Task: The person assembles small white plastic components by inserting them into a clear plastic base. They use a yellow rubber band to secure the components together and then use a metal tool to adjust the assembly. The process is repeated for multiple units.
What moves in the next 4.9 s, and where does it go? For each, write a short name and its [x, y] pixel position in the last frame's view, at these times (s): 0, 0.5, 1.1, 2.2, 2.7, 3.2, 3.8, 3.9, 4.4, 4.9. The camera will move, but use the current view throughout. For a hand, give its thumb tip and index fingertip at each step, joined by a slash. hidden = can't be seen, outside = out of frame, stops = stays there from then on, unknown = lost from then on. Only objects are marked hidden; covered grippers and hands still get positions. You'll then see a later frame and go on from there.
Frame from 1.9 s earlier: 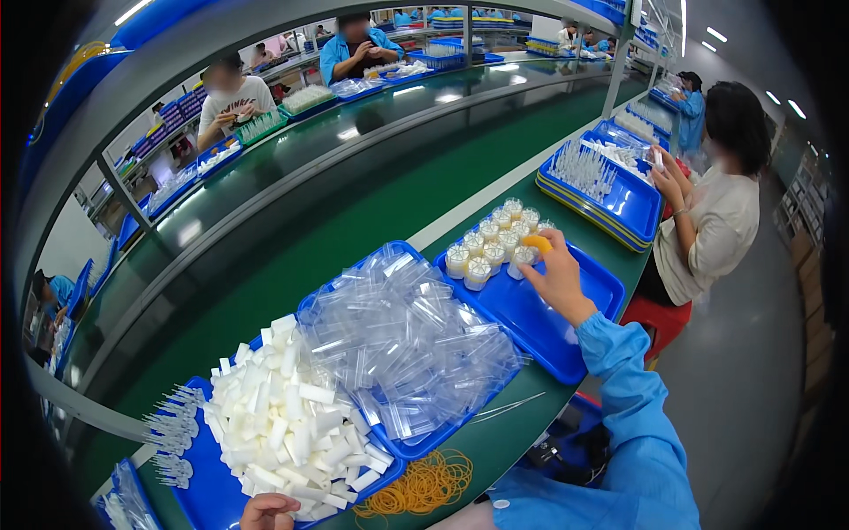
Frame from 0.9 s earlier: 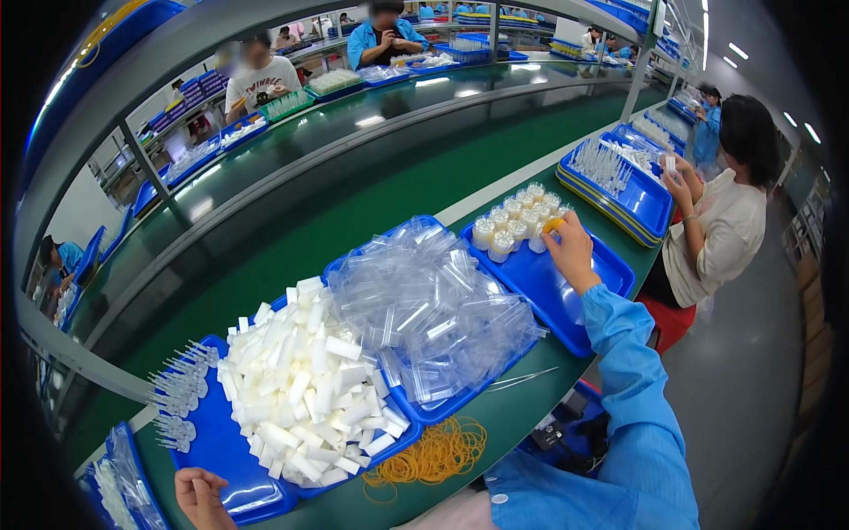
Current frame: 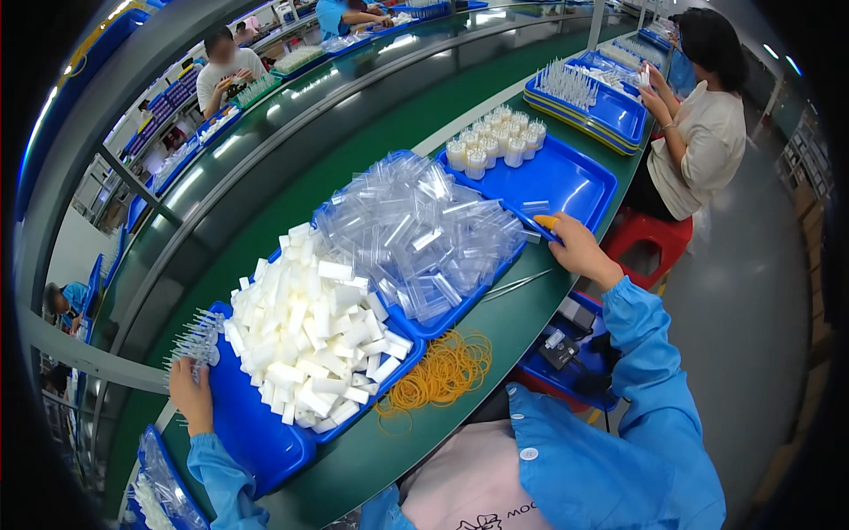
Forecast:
clear pronged plastic base: [182, 363] [168, 382] [247, 467] [274, 474] [312, 467] [381, 457] [392, 466] [390, 466] [407, 461] [419, 460]
white foam block: hidden hidden hidden hidden hidden [387, 342] [415, 396] [416, 396] [421, 407] [429, 448]
clear plastic sleeve: [536, 207] [536, 207] [551, 223] [497, 316] [502, 331] stops
clear plastic sleeve: [528, 236] [528, 236] [528, 236] [507, 306] [494, 317] stops
left hand: [199, 371]/[190, 363] [158, 398]/[154, 383] [233, 480]/[237, 457] [264, 496]/[256, 466] [320, 473]/[310, 474] [393, 467]/[380, 459] [390, 471]/[388, 465] [387, 472]/[387, 464] [416, 472]/[406, 456] [432, 469]/[415, 457]
right hand: [551, 247]/[538, 221] [543, 206]/[540, 190] [550, 224]/[550, 210] [516, 317]/[507, 301] [505, 339]/[498, 325] [395, 352]/[390, 337] [427, 392]/[416, 375] [428, 393]/[417, 377] [429, 402]/[406, 386] [434, 435]/[422, 424]

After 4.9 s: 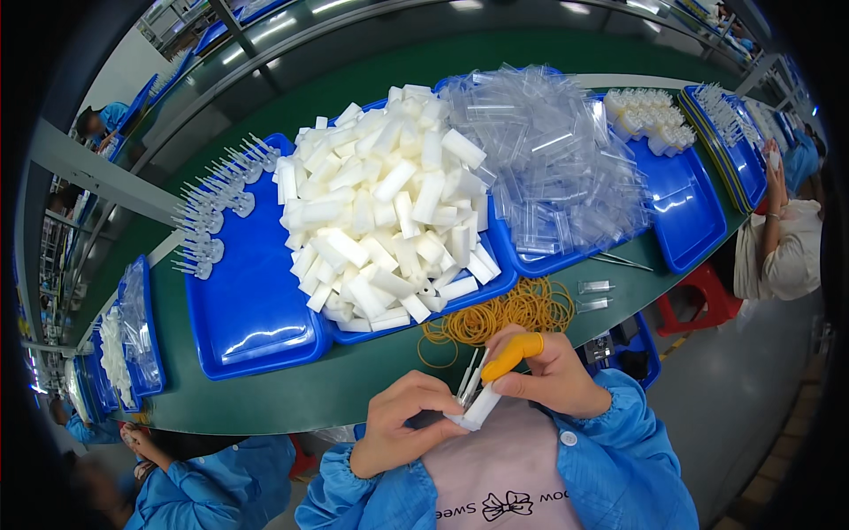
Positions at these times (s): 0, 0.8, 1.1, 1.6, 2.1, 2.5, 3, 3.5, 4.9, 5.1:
clear pronged plastic base: [462, 412] [437, 384] [451, 388] [455, 400] [433, 384] [434, 384] [437, 385] [448, 395] [449, 409] [425, 408]
white foam block: [483, 404] [453, 367] [468, 368] [480, 387] [450, 365] [450, 365] [452, 366] [462, 375] [471, 400] [443, 388]
white foam block: hidden [487, 271] [482, 307] [469, 383] [445, 361] [446, 360] [448, 361] [459, 369] [465, 393] [433, 382]
white foam block: hidden hidden hidden hidden hidden hidden hidden [489, 291] [457, 396] [417, 383]
left hand: [465, 424]/[457, 405] [431, 395]/[428, 381] [445, 395]/[447, 388] [451, 405]/[446, 384] [424, 392]/[425, 375] [428, 397]/[417, 379] [429, 398]/[418, 383] [441, 407]/[434, 403] [450, 410]/[430, 391] [424, 420]/[407, 399]
right hand: [495, 391]/[488, 373] [501, 258]/[493, 240] [499, 286]/[482, 270] [481, 367]/[474, 349] [473, 307]/[472, 283] [462, 318]/[461, 286] [455, 316]/[460, 285] [485, 294]/[479, 268] [472, 385]/[464, 367] [436, 373]/[418, 335]

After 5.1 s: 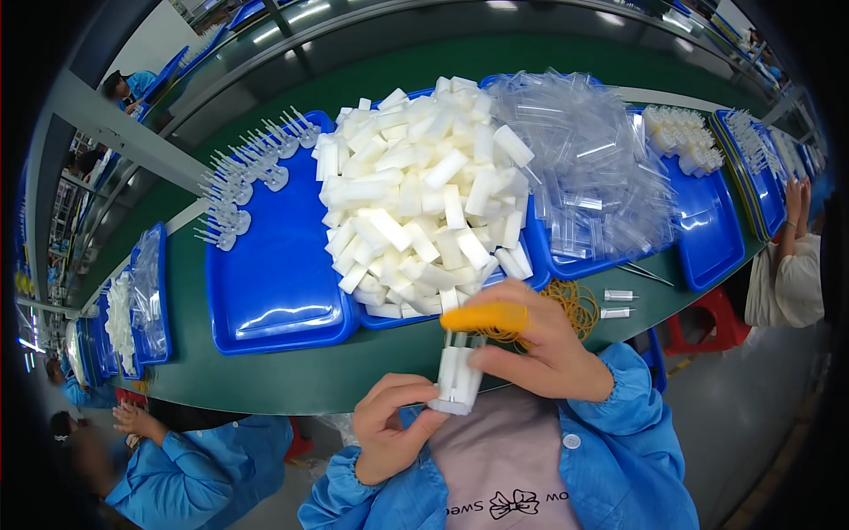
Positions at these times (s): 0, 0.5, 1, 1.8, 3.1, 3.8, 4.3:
clear pronged plastic base: [451, 399] [393, 393] [442, 416] [447, 415] [444, 361] [453, 380] [435, 366]
white foam block: [471, 380] [407, 368] [458, 392] [469, 393] [474, 357] [475, 367] [455, 344]
white foam block: [462, 374] [402, 364] [453, 386] [462, 387] [466, 349] [469, 361] [448, 340]
white foam block: [448, 372] [389, 367] [436, 386] [441, 382] [455, 335] [456, 349] [427, 334]
white foam block: hidden hidden [446, 311] [460, 346] [470, 339] [469, 358] [437, 341]
left hand: [448, 412]/[434, 389] [386, 401]/[377, 388] [432, 429]/[432, 420] [439, 426]/[446, 418] [459, 387]/[434, 371] [465, 389]/[444, 342] [444, 381]/[417, 362]
right hand: [471, 363]/[459, 324] [435, 313]/[443, 297] [454, 310]/[428, 276] [469, 332]/[453, 317] [486, 321]/[477, 301] [483, 339]/[474, 320] [597, 324]/[600, 304]

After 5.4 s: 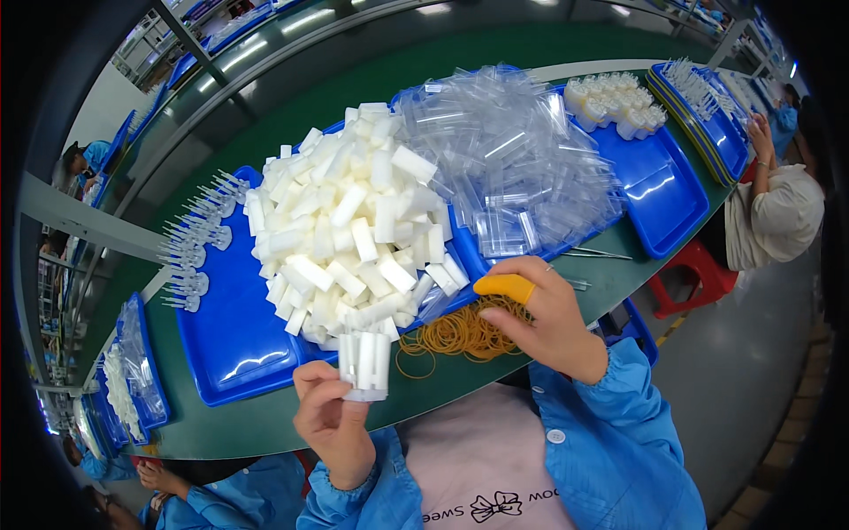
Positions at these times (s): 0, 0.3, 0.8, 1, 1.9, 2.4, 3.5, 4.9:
clear pronged plastic base: [363, 388] [340, 390] [322, 392] [318, 396] [396, 413] [399, 415] [324, 408] [391, 431]
white foam block: [381, 363] [355, 364] [333, 364] [328, 368] [413, 385] [417, 392] [338, 382] [421, 412]
white foam block: [369, 360] [349, 360] [326, 362] [321, 366] [404, 381] [408, 386] [328, 381] hidden
white foam block: [348, 359] [324, 362] [304, 364] [300, 369] [380, 384] [385, 387] [304, 382] [389, 397]
white foam block: [363, 362] [338, 363] [316, 364] [312, 369] [391, 381] [395, 385] [310, 382] hidden
white foam block: hidden hidden hidden hidden [393, 307] [400, 346] [318, 382] [400, 404]
left hand: [366, 394]/[351, 386] [340, 396]/[327, 385] [320, 396]/[308, 387] [318, 400]/[305, 391] [399, 420]/[391, 414] [403, 422]/[391, 413] [325, 411]/[306, 410] [383, 434]/[365, 421]
right hand: [490, 315]/[489, 285] [460, 333]/[441, 301] [433, 372]/[425, 357] [415, 374]/[406, 353] [387, 302]/[368, 277] [398, 330]/[379, 309] [422, 384]/[414, 370] [445, 343]/[415, 317]

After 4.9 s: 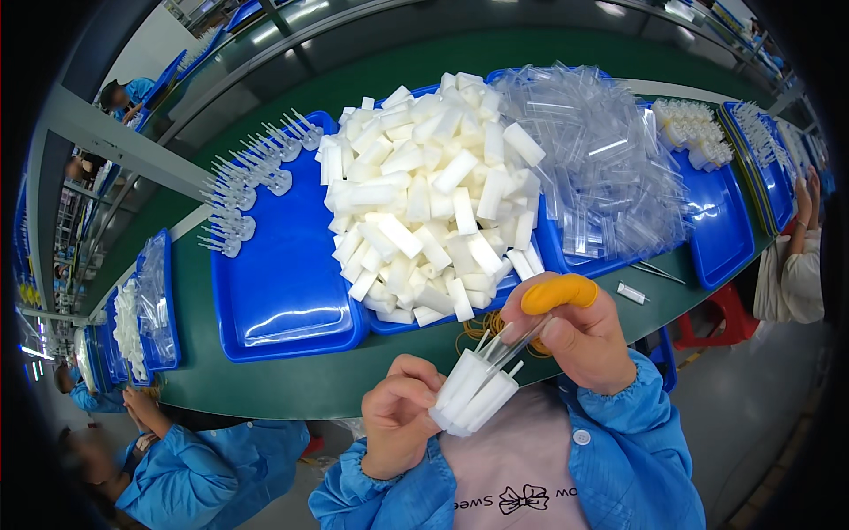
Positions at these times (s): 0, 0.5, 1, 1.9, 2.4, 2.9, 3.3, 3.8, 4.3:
clear pronged plastic base: [456, 417] [479, 415] [480, 413] [480, 390] [463, 371] [463, 366] [471, 361] [478, 378] [483, 368]
white foam block: [492, 400] [511, 395] [515, 397] [511, 382] [497, 367] [497, 367] [502, 361] [510, 380] [514, 373]
white foam block: [460, 380] [479, 378] [481, 374] [490, 358] [473, 337] [479, 335] [489, 334] [495, 352] [501, 344]
white foam block: [471, 390] [493, 388] [499, 392] [499, 370] [484, 347] [488, 346] [495, 346] [503, 365] [508, 357]
clear plastic sleeve: [519, 343] [516, 340] [527, 347] [528, 361] [520, 355] [513, 364] [521, 354] [510, 378] [516, 372]
left hand: [446, 419]/[430, 403] [474, 421]/[469, 368] [471, 412]/[469, 384] [487, 414]/[459, 361] [471, 390]/[446, 351] [469, 387]/[450, 342] [477, 383]/[461, 339] [486, 403]/[464, 359] [488, 390]/[474, 345]
right hand: [547, 332]/[522, 301] [552, 330]/[522, 302] [554, 338]/[524, 302] [541, 362]/[544, 304] [535, 349]/[533, 318] [536, 373]/[544, 345] [544, 360]/[553, 328] [526, 390]/[535, 359] [536, 378]/[543, 345]

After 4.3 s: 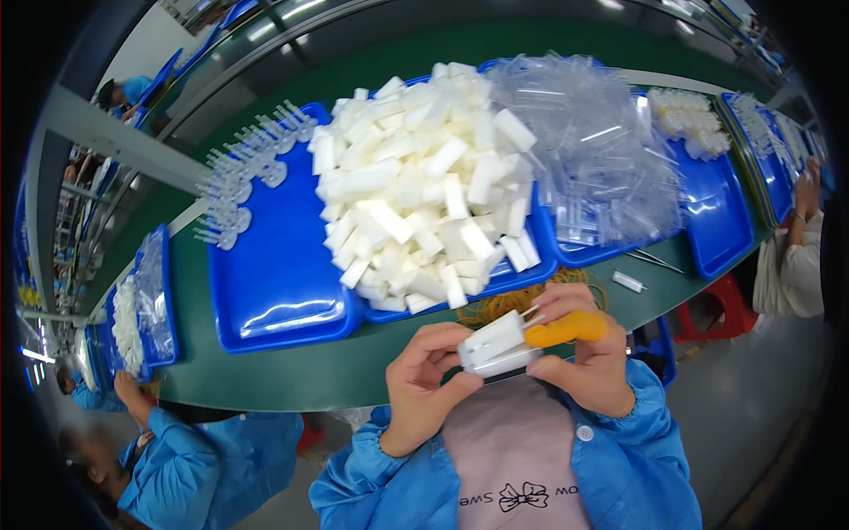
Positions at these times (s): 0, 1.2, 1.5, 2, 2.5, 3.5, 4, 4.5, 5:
clear pronged plastic base: [474, 358] [501, 379] [511, 388] [513, 389] [491, 357] [486, 371] [471, 362] [477, 362] [495, 372]
white foam block: [505, 362] [535, 383] [543, 382] [544, 384] [522, 360] [517, 373] [505, 364] [508, 366] [527, 372]
white foam block: [492, 333] [517, 353] [520, 359] [529, 360] [511, 331] [504, 347] [487, 335] [493, 338] [511, 342]
white foam block: [499, 346] [526, 366] [532, 371] [536, 376] [517, 346] [511, 361] [497, 348] [501, 351] [520, 357]
clear plastic sleeve: [507, 360] [538, 382] [548, 380] [549, 383] [526, 362] [519, 375] [509, 363] [512, 366] [533, 370]
clear plastic sleeve: [627, 281] [578, 337] [578, 336] [580, 352] [567, 330] [522, 365] [503, 355] [506, 358] [526, 364]
clear plastic sleeve: hidden hidden hidden hidden hidden hidden hidden [648, 230] [589, 326]
left hand: [479, 379]/[464, 334] [510, 410]/[495, 344] [522, 417]/[511, 356] [519, 419]/[519, 367] [494, 385]/[486, 336] [497, 391]/[479, 349] [474, 380]/[460, 337] [473, 378]/[466, 335] [500, 395]/[483, 355]
right hand: [528, 367]/[534, 332] [595, 346]/[603, 288] [589, 348]/[602, 296] [586, 363]/[599, 319] [584, 330]/[586, 301] [541, 369]/[553, 343] [644, 266]/[656, 240] [657, 252]/[666, 231] [616, 306]/[601, 299]

